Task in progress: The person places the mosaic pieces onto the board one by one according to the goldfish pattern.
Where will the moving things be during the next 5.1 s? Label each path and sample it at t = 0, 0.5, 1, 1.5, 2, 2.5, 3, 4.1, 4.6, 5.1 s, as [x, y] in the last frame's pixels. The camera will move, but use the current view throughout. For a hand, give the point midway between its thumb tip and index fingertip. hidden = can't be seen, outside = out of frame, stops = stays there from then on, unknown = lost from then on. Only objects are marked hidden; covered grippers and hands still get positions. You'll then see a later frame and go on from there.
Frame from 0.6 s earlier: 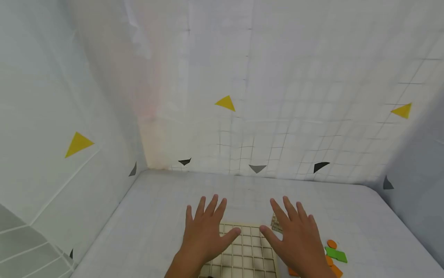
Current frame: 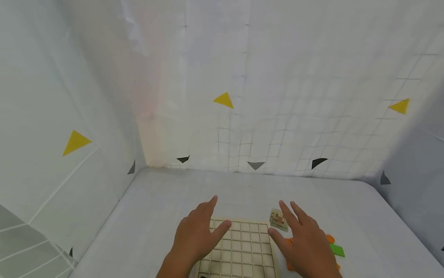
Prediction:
left hand: [228, 209] [209, 216] [204, 225] [205, 231] [207, 236] [208, 242] [206, 237] [206, 233] unknown
right hand: [279, 215] [294, 224] [318, 235] [327, 243] [333, 251] [336, 254] [334, 252] [313, 245] [306, 242] [295, 243]

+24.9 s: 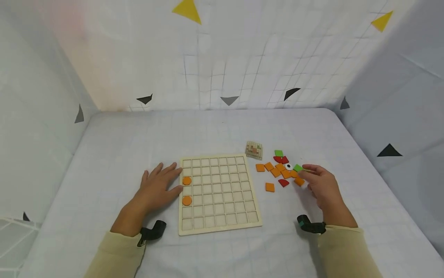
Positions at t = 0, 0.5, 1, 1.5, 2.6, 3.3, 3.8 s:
orange round mosaic piece: [294, 175] [294, 175] [294, 175] [294, 175] [294, 174] [297, 174] [288, 167]
right hand: [304, 168] [299, 172] [297, 175] [296, 174] [296, 174] [299, 174] [290, 169]

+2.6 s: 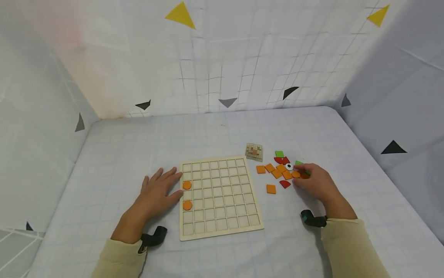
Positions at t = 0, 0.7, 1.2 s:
orange round mosaic piece: [296, 175] [299, 174] [288, 168]

